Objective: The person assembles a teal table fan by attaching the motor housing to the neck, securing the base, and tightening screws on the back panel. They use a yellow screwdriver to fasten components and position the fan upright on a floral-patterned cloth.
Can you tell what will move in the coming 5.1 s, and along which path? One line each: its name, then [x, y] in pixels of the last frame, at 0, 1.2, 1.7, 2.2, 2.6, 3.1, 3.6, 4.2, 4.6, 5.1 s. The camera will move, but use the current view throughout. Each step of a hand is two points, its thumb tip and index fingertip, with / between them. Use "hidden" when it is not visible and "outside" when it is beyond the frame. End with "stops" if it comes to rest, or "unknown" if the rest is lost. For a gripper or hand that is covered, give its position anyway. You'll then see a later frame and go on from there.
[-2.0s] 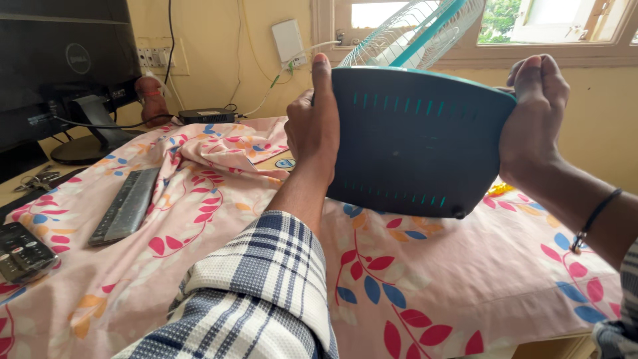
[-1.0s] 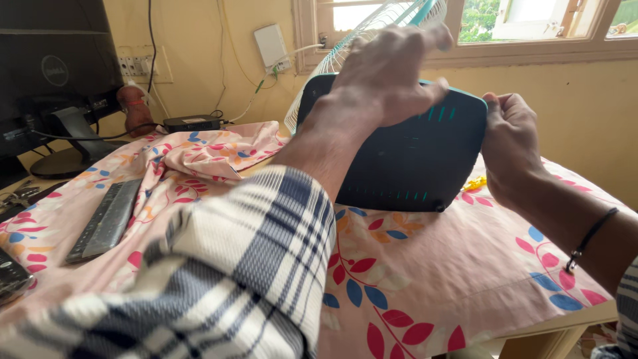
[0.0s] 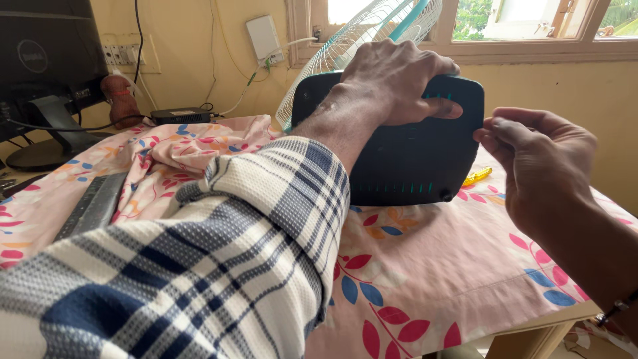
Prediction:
teal table fan with black base: [395, 128] [395, 125] [392, 125] [392, 124] [393, 124] [393, 124] [391, 125] [365, 124] stops
yellow screwdriver: [473, 178] [473, 178] [473, 178] [473, 178] [473, 178] [473, 178] [473, 178] [473, 178] [482, 184] [546, 137]
small silver screw: hidden hidden hidden hidden hidden hidden [474, 96] [439, 94] stops
left hand: [456, 118]/[449, 71] [459, 103]/[447, 66] [460, 105]/[446, 66] [459, 104]/[446, 67] [457, 106]/[444, 67] [461, 106]/[445, 68] [468, 106]/[440, 73] [440, 107]/[415, 72] [438, 109]/[411, 74] [438, 106]/[418, 73]
right hand: [500, 119]/[500, 118] [473, 91]/[482, 88] [471, 92]/[480, 95] [476, 87]/[476, 99] [474, 92]/[487, 110] [474, 92]/[484, 105] [479, 105]/[482, 113] [494, 178]/[483, 160] [480, 190]/[468, 176] [517, 150]/[526, 146]

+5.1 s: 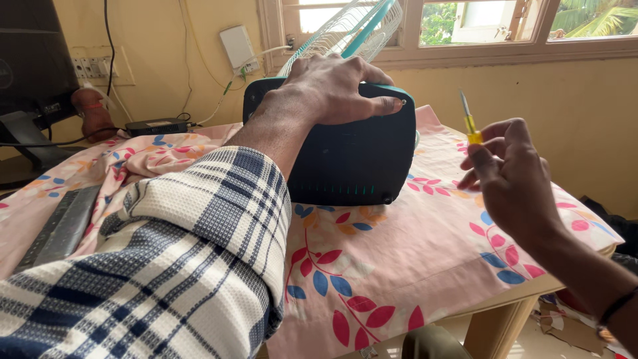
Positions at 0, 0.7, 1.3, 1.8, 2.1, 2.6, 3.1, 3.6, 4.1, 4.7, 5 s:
yellow screwdriver: [474, 135] [423, 142] [424, 141] [413, 139] [405, 147] [405, 134] [406, 133] [437, 148] [432, 145] [429, 144] [429, 136]
left hand: [399, 110]/[381, 79] [399, 110]/[383, 83] [400, 109]/[382, 81] [393, 122]/[384, 85] [393, 125]/[383, 85] [390, 125]/[382, 87] [398, 124]/[386, 84] [405, 107]/[386, 77] [406, 106]/[386, 78] [404, 112]/[388, 80] [403, 118]/[387, 82]
right hand: [472, 148]/[480, 143] [431, 150]/[429, 136] [430, 149]/[427, 137] [424, 142]/[420, 124] [419, 136]/[412, 132] [407, 134]/[415, 129] [417, 131]/[418, 131] [446, 156]/[453, 134] [444, 150]/[449, 137] [439, 146]/[441, 130] [437, 136]/[442, 122]

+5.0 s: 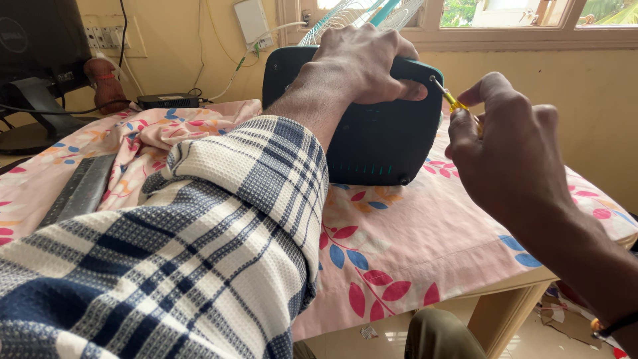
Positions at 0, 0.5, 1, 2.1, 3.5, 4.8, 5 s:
teal table fan with black base: [358, 107] [371, 106] [367, 103] [364, 107] stops
yellow screwdriver: [459, 108] [465, 103] [465, 92] [470, 112] [457, 93] stops
small silver screw: [433, 78] [444, 71] [440, 66] [438, 72] stops
left hand: [422, 96]/[407, 57] [435, 90]/[412, 59] [431, 88]/[414, 53] [429, 94]/[407, 52] [432, 93]/[408, 55] [427, 98]/[404, 54] [426, 98]/[402, 54]
right hand: [459, 114]/[466, 100] [479, 98]/[472, 100] [467, 87]/[473, 94] [455, 87]/[455, 103] [456, 94]/[457, 109] [463, 94]/[465, 97] [467, 96]/[466, 103]

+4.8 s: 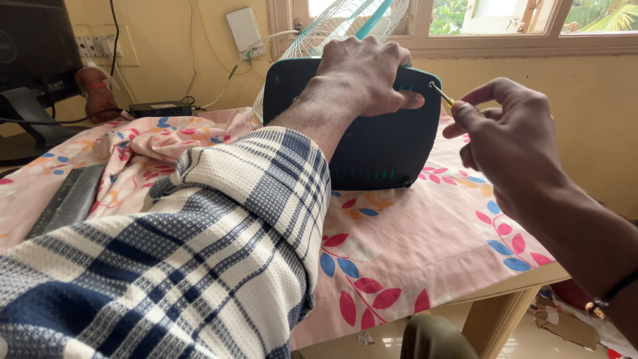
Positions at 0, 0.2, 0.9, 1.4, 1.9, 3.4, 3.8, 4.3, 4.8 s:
yellow screwdriver: [454, 106] [451, 105] [461, 124] [452, 107] [456, 122] [449, 85] [449, 82] [440, 92] [440, 116]
right hand: [453, 104]/[455, 107] [457, 105]/[457, 113] [460, 106]/[454, 122] [462, 106]/[462, 113] [467, 119]/[462, 126] [437, 86]/[449, 80] [433, 89]/[436, 77] [428, 91]/[428, 86] [424, 97]/[420, 98]

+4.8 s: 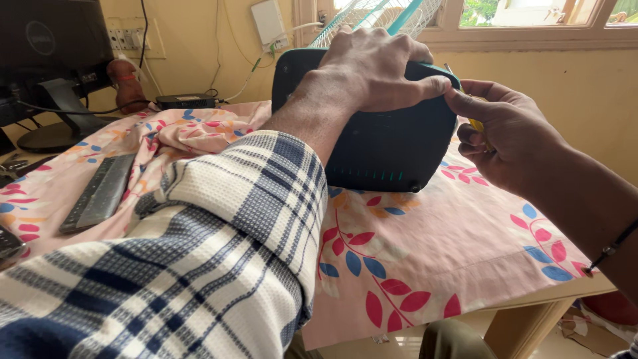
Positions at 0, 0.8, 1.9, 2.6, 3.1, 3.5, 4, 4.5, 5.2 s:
yellow screwdriver: [470, 112] [486, 122] [477, 117] [480, 112] [463, 103] [466, 105] [465, 102] [479, 115] [470, 102]
right hand: [453, 91]/[449, 93] [486, 135]/[489, 122] [486, 110]/[479, 112] [468, 116]/[472, 101] [462, 105]/[460, 106] [464, 110]/[466, 105] [464, 105]/[468, 98] [485, 89]/[470, 103] [472, 105]/[476, 111]

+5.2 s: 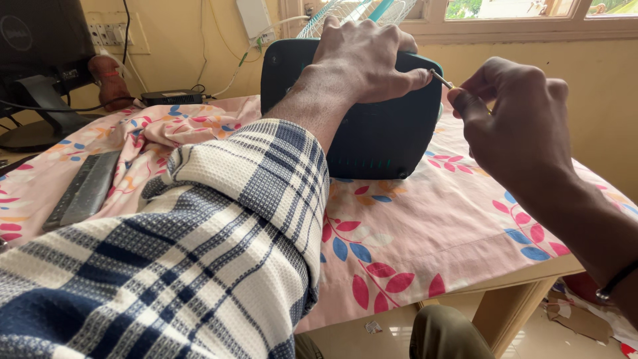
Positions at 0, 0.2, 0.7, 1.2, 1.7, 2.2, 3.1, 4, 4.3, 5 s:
yellow screwdriver: [455, 91] [451, 91] [466, 113] [458, 92] [458, 104] [470, 102] [466, 110] [447, 87] [468, 103] [470, 110]
right hand: [456, 94]/[460, 99] [454, 91]/[457, 102] [469, 94]/[457, 109] [465, 91]/[461, 85] [471, 98]/[460, 103] [458, 110]/[465, 93] [469, 87]/[462, 98] [451, 85]/[454, 92] [462, 114]/[471, 92] [465, 123]/[468, 92]

